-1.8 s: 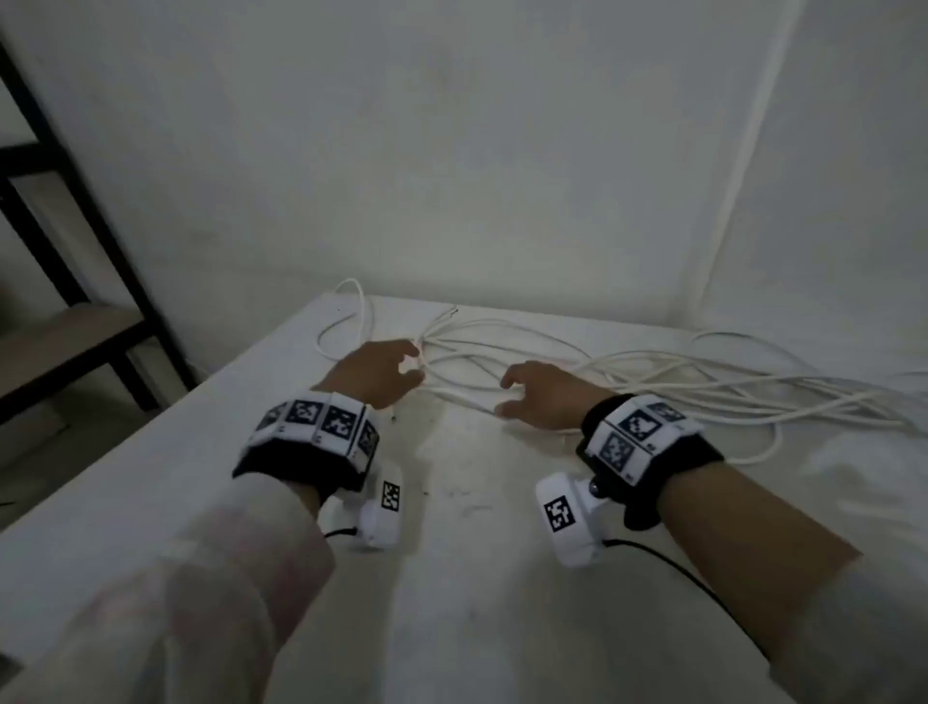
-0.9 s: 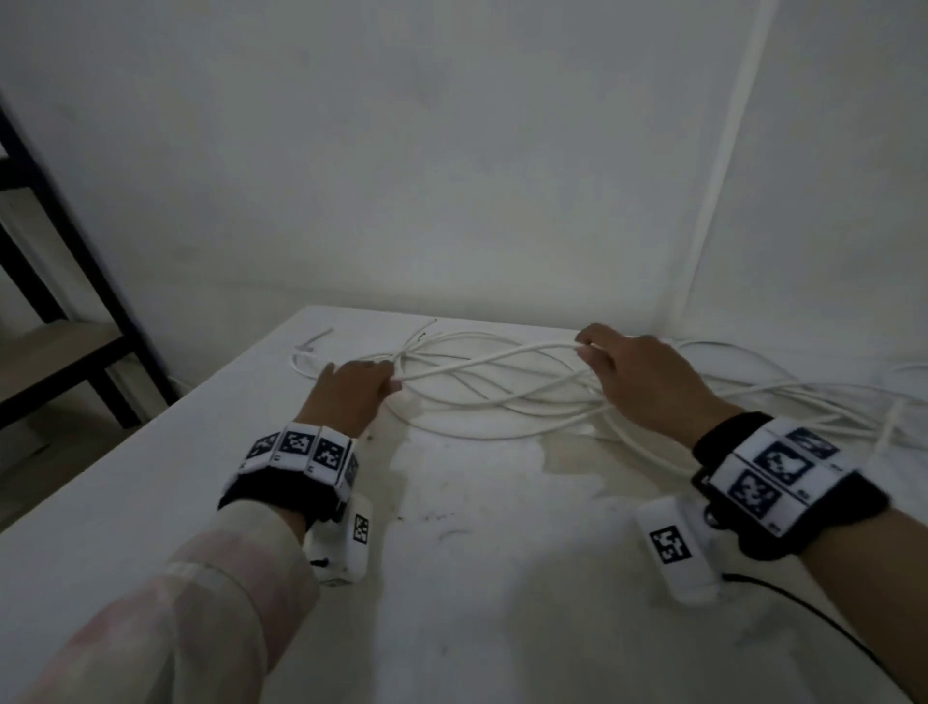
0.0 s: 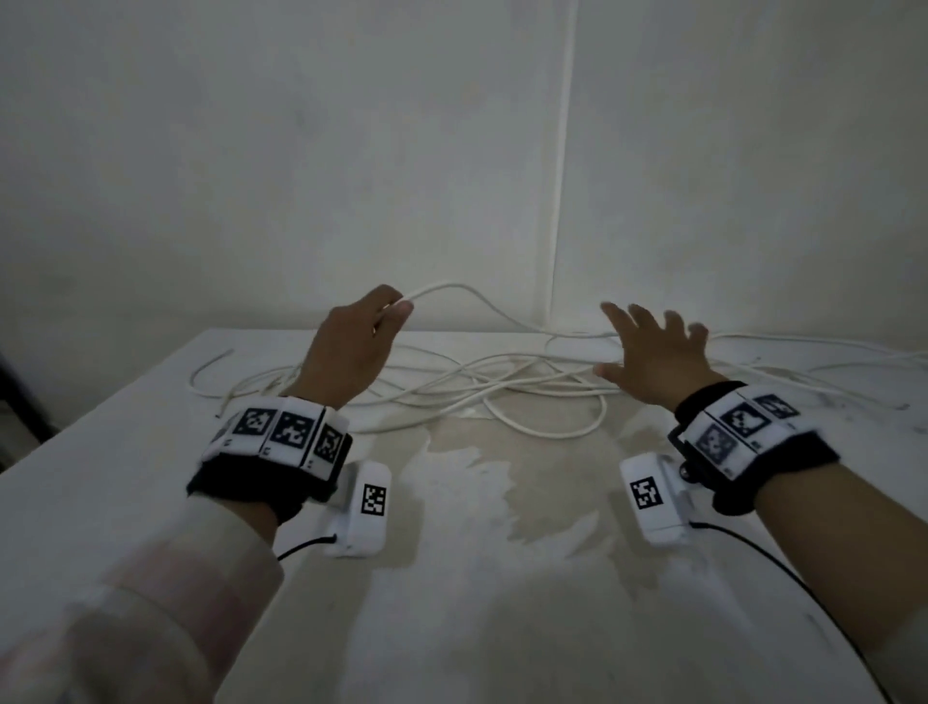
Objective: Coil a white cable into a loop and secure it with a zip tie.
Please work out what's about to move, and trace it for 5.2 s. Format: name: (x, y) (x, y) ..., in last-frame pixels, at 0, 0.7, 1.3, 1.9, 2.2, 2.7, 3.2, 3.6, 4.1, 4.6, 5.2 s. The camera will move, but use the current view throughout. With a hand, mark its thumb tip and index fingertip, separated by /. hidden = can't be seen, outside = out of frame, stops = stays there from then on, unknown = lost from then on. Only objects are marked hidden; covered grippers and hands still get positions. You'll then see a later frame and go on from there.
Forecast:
white cable: (515, 321) (502, 286) (486, 247) (438, 327) (461, 316) (453, 361) (463, 354) (479, 345) (489, 339) (504, 342) (496, 340)
left hand: (406, 297)/(399, 311) (394, 288)/(387, 305) (353, 277)/(369, 297) (395, 292)/(413, 292) (454, 308)/(454, 349) (452, 324)/(439, 361) (464, 314)/(457, 337) (472, 301)/(470, 319) (465, 284)/(461, 317) (465, 324)/(473, 331) (467, 291)/(461, 319)
right hand: (591, 363)/(606, 298) (595, 291)/(595, 292) (611, 256)/(594, 258) (467, 333)/(483, 347) (455, 311)/(469, 314) (463, 307)/(455, 323) (486, 302)/(477, 321) (510, 294)/(496, 308) (509, 291)/(506, 305) (527, 295)/(524, 308) (519, 296)/(524, 309)

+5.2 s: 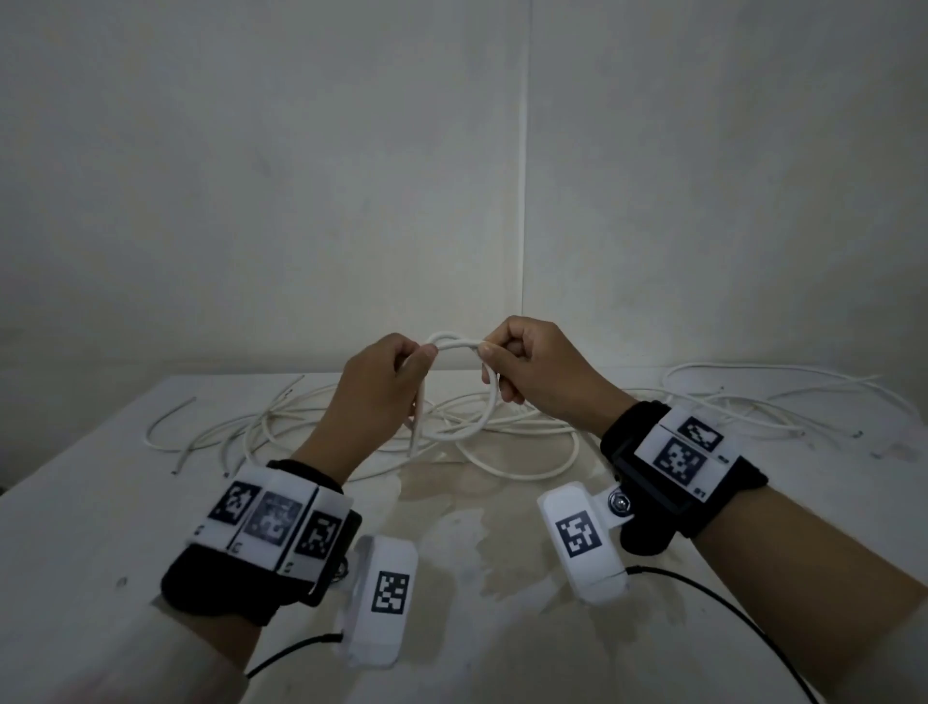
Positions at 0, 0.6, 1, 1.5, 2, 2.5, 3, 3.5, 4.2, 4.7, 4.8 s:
white cable: (457, 389) (431, 401) (423, 398) (425, 398) (451, 404) (454, 394) (435, 397) (455, 410) (420, 388) (399, 376) (381, 377)
left hand: (427, 339)/(422, 368) (418, 334)/(424, 354) (396, 344)/(416, 355) (398, 349)/(414, 352) (413, 383)/(424, 383) (434, 373)/(434, 391) (394, 379)/(383, 383) (432, 377)/(421, 407) (404, 347)/(396, 386) (380, 340)/(362, 373) (366, 334)/(346, 364)
right hand: (479, 343)/(484, 357) (457, 346)/(440, 337) (448, 345)/(436, 354) (442, 344)/(434, 356) (460, 350)/(455, 376) (465, 333)/(456, 357) (443, 355)/(441, 383) (470, 356)/(469, 375) (478, 332)/(477, 341) (518, 278)/(526, 283) (503, 320)/(512, 323)

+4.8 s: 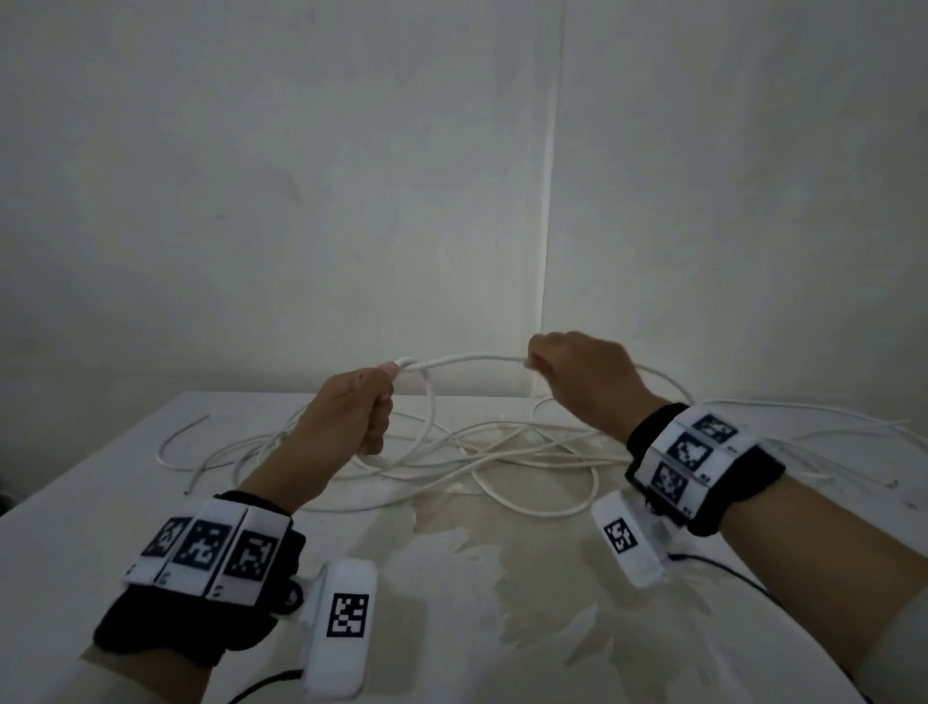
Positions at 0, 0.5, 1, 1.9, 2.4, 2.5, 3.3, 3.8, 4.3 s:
white cable: (406, 406) (390, 399) (376, 376) (435, 439) (419, 418) (419, 415) (431, 402) (435, 398) (447, 390)
left hand: (394, 363)/(374, 394) (372, 352)/(364, 379) (354, 331)/(363, 359) (423, 391)/(422, 426) (402, 357)/(392, 398) (404, 352)/(398, 401) (394, 345)/(420, 380) (383, 338)/(409, 374) (395, 337)/(423, 371)
right hand: (529, 352)/(537, 355) (452, 420)/(455, 437) (472, 434)/(454, 421) (473, 355)/(481, 370) (480, 358)/(477, 371) (481, 357)/(472, 367) (474, 347)/(445, 346) (466, 379)/(430, 351) (455, 357)/(442, 329)

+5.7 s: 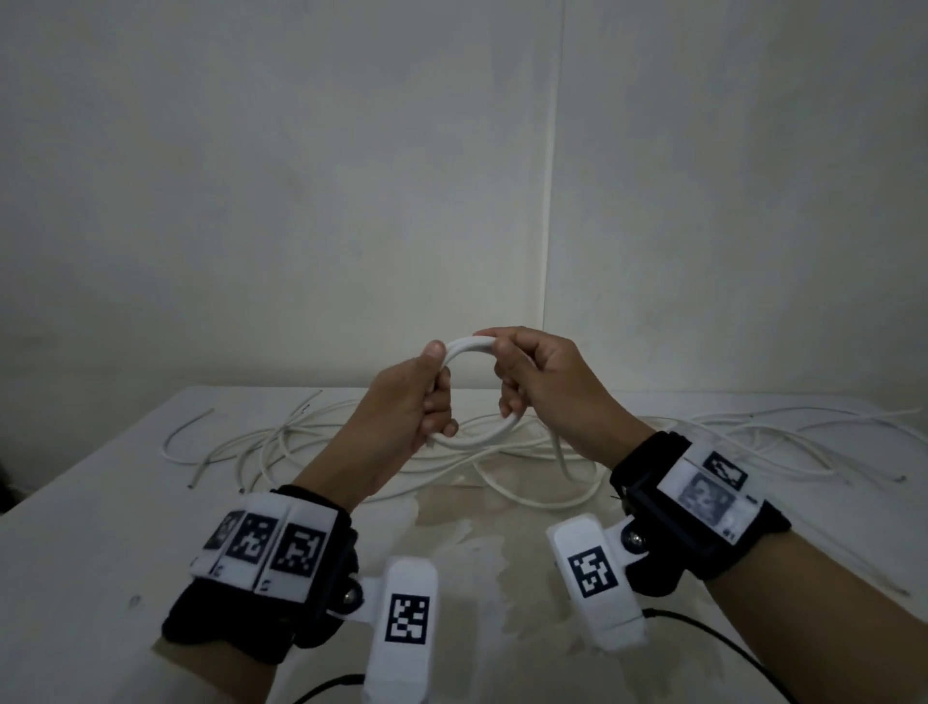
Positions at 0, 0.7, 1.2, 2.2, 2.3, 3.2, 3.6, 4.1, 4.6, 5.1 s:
white cable: (476, 393) (372, 366) (336, 349) (446, 411) (445, 406) (442, 401) (396, 374) (364, 357) (372, 351) (467, 422)
left hand: (439, 338)/(446, 382) (320, 320)/(317, 360) (287, 311)/(306, 353) (407, 346)/(413, 391) (403, 341)/(410, 386) (391, 342)/(401, 389) (336, 328)/(357, 369) (295, 326)/(326, 358) (333, 320)/(363, 356) (443, 365)/(464, 407)
right hand: (489, 340)/(467, 339) (529, 375)/(507, 353) (449, 435)/(437, 438) (470, 345)/(450, 393) (458, 351)/(444, 380) (480, 362)/(456, 355) (530, 376)/(513, 367) (502, 431)/(491, 381) (477, 444)/(460, 438) (457, 378)/(460, 391)

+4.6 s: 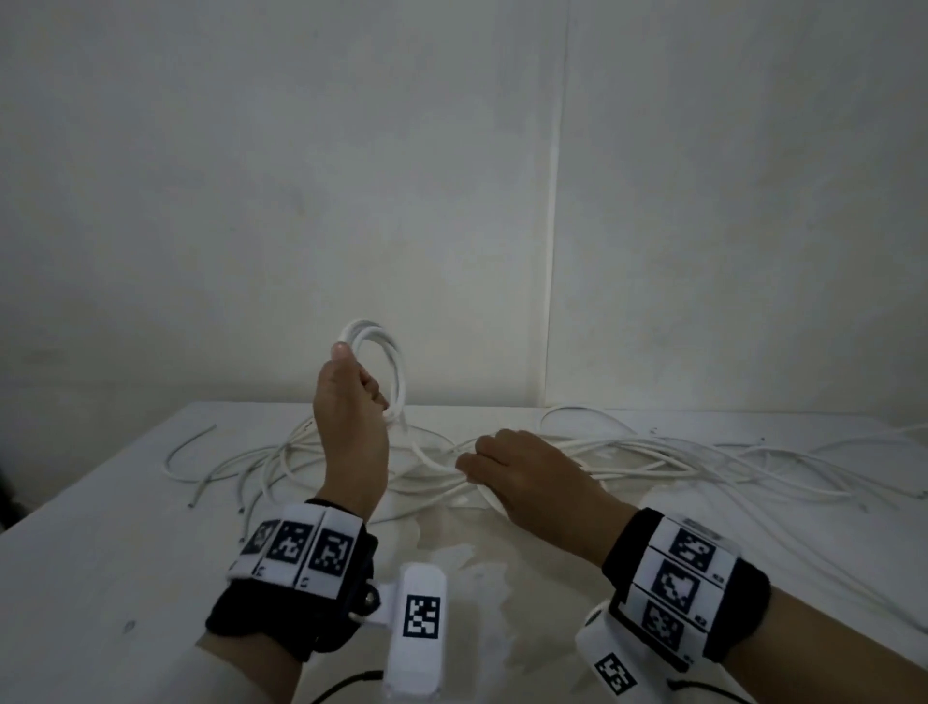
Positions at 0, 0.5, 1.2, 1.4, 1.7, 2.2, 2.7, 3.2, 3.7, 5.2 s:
white cable: (374, 372) (469, 446) (479, 464) (462, 439) (481, 443) (479, 423) (488, 431) (464, 405) (372, 381) (492, 444)
left hand: (335, 342)/(364, 378) (445, 387)/(467, 431) (449, 391)/(451, 450) (424, 362)/(430, 427) (444, 382)/(457, 433) (439, 357)/(445, 413) (450, 368)/(455, 427) (405, 346)/(417, 397) (312, 340)/(337, 374) (444, 366)/(447, 429)
right hand: (480, 466)/(463, 461) (459, 401)/(463, 413) (472, 382)/(473, 395) (473, 433)/(466, 417) (497, 408)/(484, 413) (494, 380)/(480, 383) (494, 369)/(491, 392) (519, 363)/(490, 355) (504, 487)/(482, 470) (521, 385)/(509, 397)

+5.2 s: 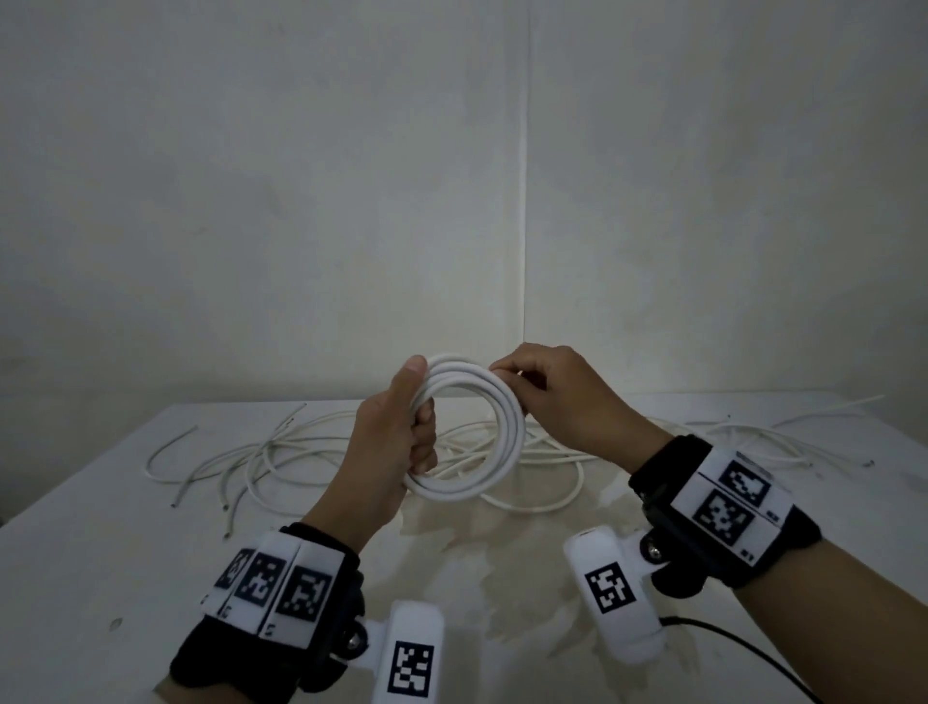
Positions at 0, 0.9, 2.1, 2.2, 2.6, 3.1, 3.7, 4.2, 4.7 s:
white cable: (464, 427) (464, 405) (449, 422) (449, 421) (459, 413) (449, 411) (428, 412) (472, 422) (497, 439)
left hand: (416, 354)/(420, 413) (414, 336)/(428, 395) (392, 352)/(406, 403) (391, 351)/(406, 402) (396, 351)/(417, 399) (389, 351)/(415, 397) (366, 352)/(392, 394) (430, 365)/(460, 417) (458, 356)/(469, 415)
right hand: (491, 369)/(480, 382) (481, 345)/(473, 361) (507, 384)/(493, 378) (505, 377)/(485, 394) (471, 405)/(461, 403) (470, 417)/(499, 364) (464, 446)/(472, 381) (471, 385)/(479, 388) (487, 382)/(486, 393)

